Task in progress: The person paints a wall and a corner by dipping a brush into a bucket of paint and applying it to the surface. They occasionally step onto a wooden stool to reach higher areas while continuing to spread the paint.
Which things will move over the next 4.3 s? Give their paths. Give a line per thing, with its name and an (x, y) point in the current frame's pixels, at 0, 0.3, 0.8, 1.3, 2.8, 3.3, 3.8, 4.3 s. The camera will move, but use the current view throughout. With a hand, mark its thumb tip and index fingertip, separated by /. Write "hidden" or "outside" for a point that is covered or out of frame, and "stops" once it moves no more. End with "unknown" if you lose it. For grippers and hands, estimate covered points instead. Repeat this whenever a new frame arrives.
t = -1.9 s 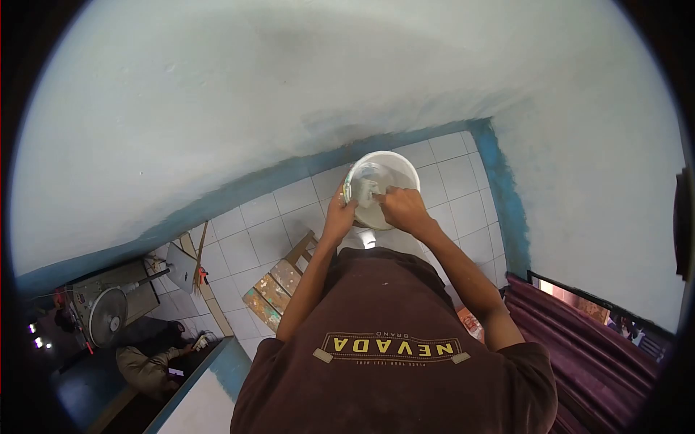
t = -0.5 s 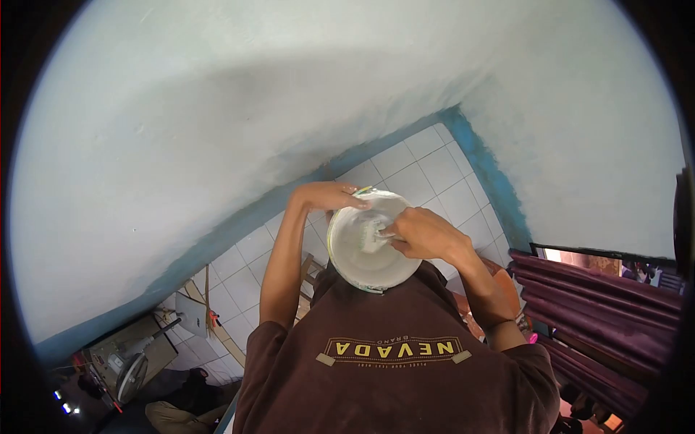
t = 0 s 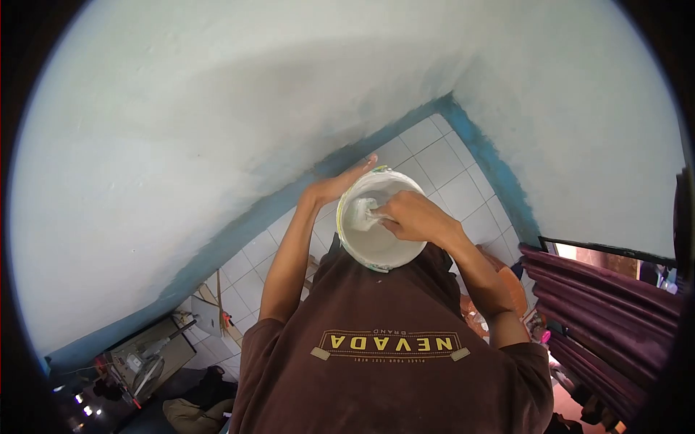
white paint bucket: (383, 219) (425, 201) (470, 188) (463, 191) (520, 120) (515, 102) (503, 113) (513, 105)
wide paintbrush: (369, 214) (422, 194) (460, 175) (459, 186) (525, 110) (544, 75) (524, 30) (505, 47)
left hand: (374, 161)/(368, 161) (418, 134)/(413, 146) (480, 133)/(465, 142) (456, 141)/(454, 146) (517, 88)/(515, 94) (500, 69)/(505, 79) (498, 77)/(491, 82) (501, 69)/(505, 83)
right hand: (392, 222)/(381, 215) (441, 206)/(432, 199) (478, 187)/(471, 186) (472, 196)/(467, 193) (535, 118)/(531, 116) (555, 79)/(550, 83) (531, 36)/(528, 41) (512, 50)/(511, 60)

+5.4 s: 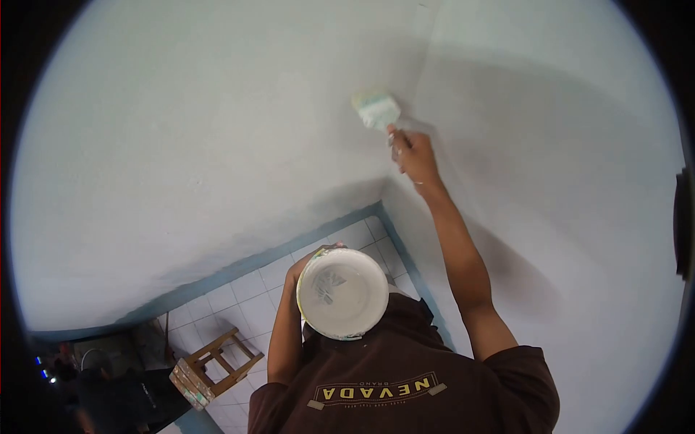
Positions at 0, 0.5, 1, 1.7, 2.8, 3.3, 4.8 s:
wide paintbrush: (382, 117) (393, 193) (403, 122) (427, 125) (400, 168) (366, 186) (374, 192)
left hand: (336, 242)/(342, 255) (346, 240)/(351, 261) (352, 243)/(356, 253) (349, 243)/(356, 255) (345, 240)/(347, 255) (347, 244)/(347, 259) (339, 255)/(356, 254)
right hand: (390, 130)/(392, 152) (398, 183)/(401, 197) (409, 140)/(403, 157) (433, 146)/(425, 170) (404, 175)/(401, 191) (371, 187)/(371, 204) (375, 187)/(376, 201)

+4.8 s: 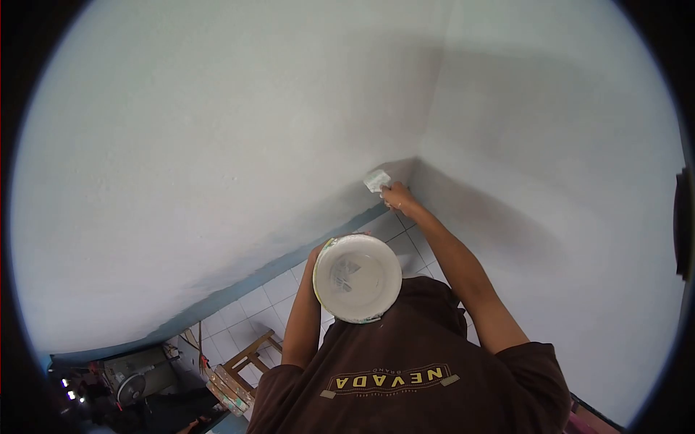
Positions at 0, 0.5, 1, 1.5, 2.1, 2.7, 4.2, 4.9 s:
wide paintbrush: (380, 183) (346, 39) (377, 115) outside (370, 71) (390, 157) (372, 144) (381, 139)
right hand: (380, 179)/(383, 192) (353, 69)/(359, 101) (379, 119)/(382, 133) (368, 1)/(371, 34) (375, 69)/(383, 88) (389, 146)/(389, 160) (376, 150)/(379, 163) (385, 147)/(384, 162)

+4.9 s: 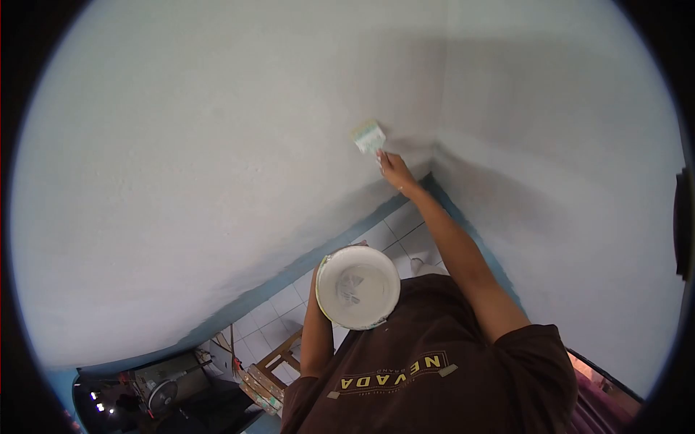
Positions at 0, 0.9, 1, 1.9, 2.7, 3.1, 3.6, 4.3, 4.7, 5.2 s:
wide paintbrush: (372, 142) (393, 179) (391, 166) (377, 146) (364, 134) (392, 188) (338, 127) (345, 110) (368, 149) (360, 144)
right hand: (377, 150)/(380, 166) (389, 173)/(394, 188) (391, 166)/(395, 181) (382, 152)/(389, 170) (376, 151)/(384, 171) (389, 188)/(397, 203) (347, 140)/(356, 161) (352, 125)/(358, 143) (371, 152)/(377, 169) (362, 152)/(372, 168)

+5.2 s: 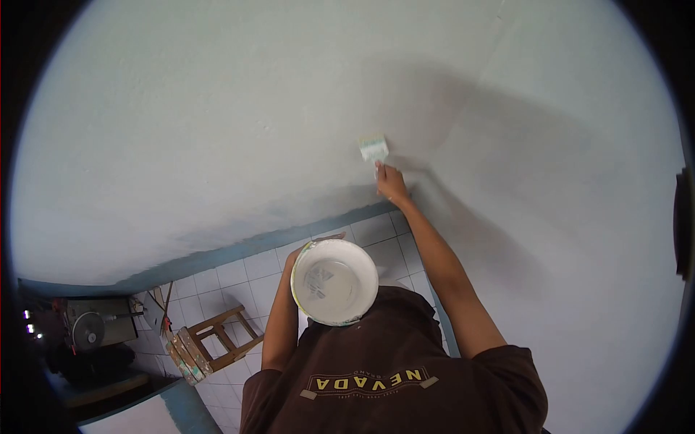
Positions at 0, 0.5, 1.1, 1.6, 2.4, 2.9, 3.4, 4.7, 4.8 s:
wide paintbrush: (376, 153) (381, 106) (390, 164) (390, 145) (385, 165) (430, 89) (393, 177) (354, 140) (359, 178)
right hand: (376, 160)/(378, 178) (383, 120)/(380, 145) (389, 168)/(390, 183) (391, 156)/(386, 170) (386, 171)/(385, 188) (437, 108)/(425, 134) (395, 178)/(393, 194) (357, 152)/(358, 160) (362, 179)/(365, 190)

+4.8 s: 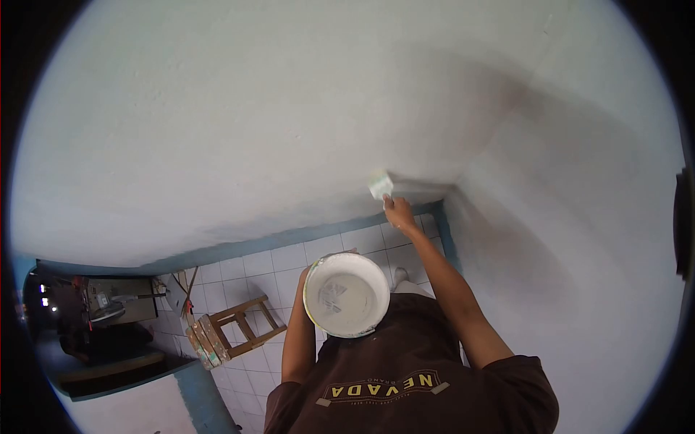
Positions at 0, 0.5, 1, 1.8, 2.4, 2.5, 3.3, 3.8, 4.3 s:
wide paintbrush: (382, 189) (401, 127) (416, 185) (414, 200) (407, 212) (412, 204) (412, 204) (412, 124) (393, 189)
left hand: (341, 260)/(351, 255) (340, 262)/(355, 262) (340, 259)/(354, 261) (345, 274)/(355, 270) (338, 263)/(356, 265) (339, 263)/(356, 265) (340, 263)/(353, 262) (342, 259)/(354, 262) (335, 262)/(347, 261)
right hand: (385, 190)/(388, 201) (405, 156)/(399, 182) (417, 191)/(412, 205) (416, 202)/(414, 221) (409, 208)/(409, 223) (412, 208)/(413, 224) (411, 209)/(410, 224) (411, 149)/(411, 178) (394, 193)/(396, 207)

